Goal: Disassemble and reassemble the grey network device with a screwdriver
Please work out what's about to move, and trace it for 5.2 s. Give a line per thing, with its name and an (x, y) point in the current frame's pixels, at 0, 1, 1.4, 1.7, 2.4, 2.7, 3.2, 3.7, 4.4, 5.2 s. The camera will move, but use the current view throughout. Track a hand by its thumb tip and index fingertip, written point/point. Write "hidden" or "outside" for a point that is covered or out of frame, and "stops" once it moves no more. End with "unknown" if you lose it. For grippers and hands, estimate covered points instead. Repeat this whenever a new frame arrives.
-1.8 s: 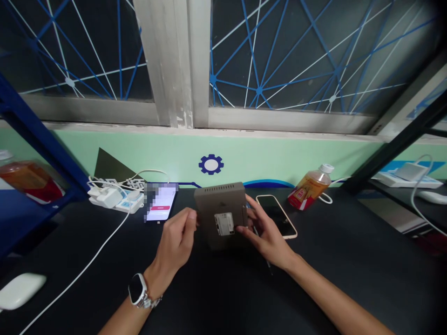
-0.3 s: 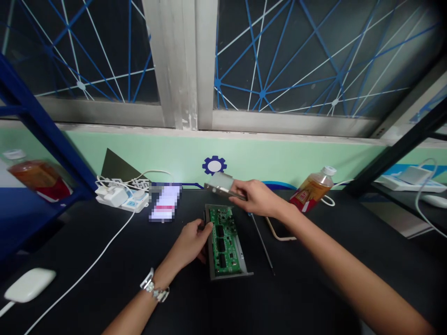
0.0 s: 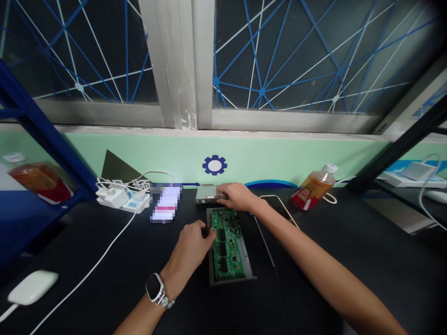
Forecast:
blue-handled screwdriver: (259, 230) (256, 217) (238, 168) (233, 177) (231, 177) (230, 177) stops
left hand: (215, 229)/(210, 235) (218, 214)/(227, 209) (217, 213)/(226, 209) (217, 213)/(226, 209) (217, 213)/(225, 209) (224, 206)/(229, 202) (225, 204)/(229, 204) (225, 201)/(229, 201) (227, 199)/(227, 206) (229, 201)/(230, 208)
right hand: (219, 202)/(221, 199) (242, 204)/(245, 206) (231, 170)/(236, 162) (227, 178)/(230, 168) (227, 179)/(227, 170) (225, 180)/(228, 174) (223, 182)/(228, 185) (221, 189)/(223, 184) (220, 191)/(220, 195) (219, 193)/(218, 195)

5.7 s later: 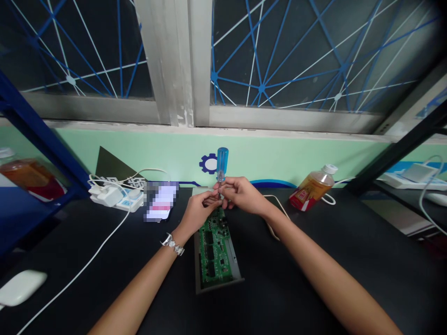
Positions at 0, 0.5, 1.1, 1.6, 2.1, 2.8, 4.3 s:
blue-handled screwdriver: (221, 179) (222, 179) (220, 180) (255, 185) (262, 206) (259, 209) (259, 209)
left hand: (222, 201)/(223, 201) (224, 204)/(227, 203) (225, 205)/(225, 206) (206, 216)/(209, 212) (213, 226)/(214, 226) (211, 225)/(214, 226) (179, 218)/(182, 223)
right hand: (217, 191)/(215, 192) (216, 192)/(222, 191) (217, 195)/(219, 198) (242, 192)/(245, 192) (247, 209)/(255, 209) (247, 212)/(254, 210) (248, 211)/(252, 211)

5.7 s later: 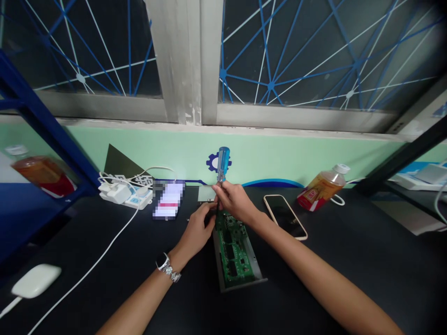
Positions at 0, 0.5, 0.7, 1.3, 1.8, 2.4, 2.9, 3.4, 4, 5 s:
left hand: (215, 216)/(221, 206) (217, 207)/(222, 204) (218, 207)/(222, 205) (217, 219)/(221, 206) (219, 215)/(221, 199) (220, 202)/(224, 198) (221, 200)/(223, 201) (218, 203)/(221, 200) (222, 205)/(225, 204) (218, 205)/(221, 204)
right hand: (213, 188)/(219, 198) (210, 186)/(221, 186) (209, 181)/(225, 186) (210, 181)/(225, 185) (214, 182)/(219, 184) (215, 189)/(221, 188) (216, 194)/(215, 195) stops

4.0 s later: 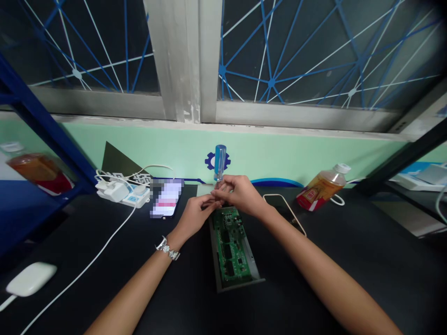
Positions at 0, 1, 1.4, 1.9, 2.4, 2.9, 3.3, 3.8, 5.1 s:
blue-handled screwdriver: (219, 176) (216, 176) (216, 180) (216, 179) (256, 182) (270, 205) (266, 207) (261, 209) (273, 205)
left hand: (220, 204)/(223, 204) (216, 204)/(219, 203) (218, 204)/(220, 207) (216, 205)/(217, 204) (211, 217)/(213, 212) (216, 224)/(218, 225) (214, 222)/(216, 219) (214, 226)/(219, 226) (212, 251)/(219, 243)
right hand: (214, 193)/(217, 194) (215, 195)/(215, 194) (210, 200)/(208, 198) (212, 197)/(213, 196) (242, 191)/(241, 194) (250, 211)/(257, 210) (253, 211)/(259, 211) (251, 211)/(253, 212) (258, 206)/(261, 206)

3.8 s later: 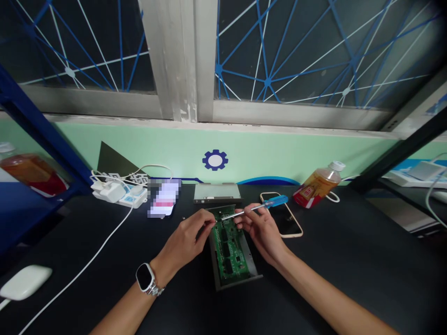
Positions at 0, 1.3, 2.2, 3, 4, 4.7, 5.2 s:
blue-handled screwdriver: (258, 207) (270, 203) (281, 179) (236, 171) (230, 174) stops
left hand: (212, 225)/(216, 224) (210, 250)/(217, 242) (224, 211)/(229, 208) (213, 206)/(218, 206) (225, 203)/(231, 196) (226, 200)/(231, 199) (228, 202)/(232, 199)
right hand: (248, 209)/(250, 210) (255, 204)/(258, 204) (266, 184)/(265, 185) (225, 184)/(226, 193) (223, 187)/(225, 194) (221, 177)/(236, 181) (225, 181)/(225, 180)

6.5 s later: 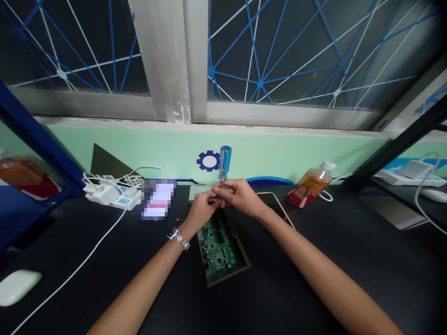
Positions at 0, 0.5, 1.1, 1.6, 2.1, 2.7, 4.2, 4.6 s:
left hand: (222, 200)/(224, 204) (218, 201)/(221, 201) (208, 207)/(216, 205) (183, 219)/(182, 214) (181, 219)/(185, 221) (220, 199)/(224, 202) stops
right hand: (215, 191)/(214, 195) (216, 191)/(216, 192) (214, 192)/(219, 187) (216, 192)/(221, 191) (217, 192)/(222, 191) (218, 190)/(216, 190) (213, 195)/(215, 199) (216, 191)/(218, 189)

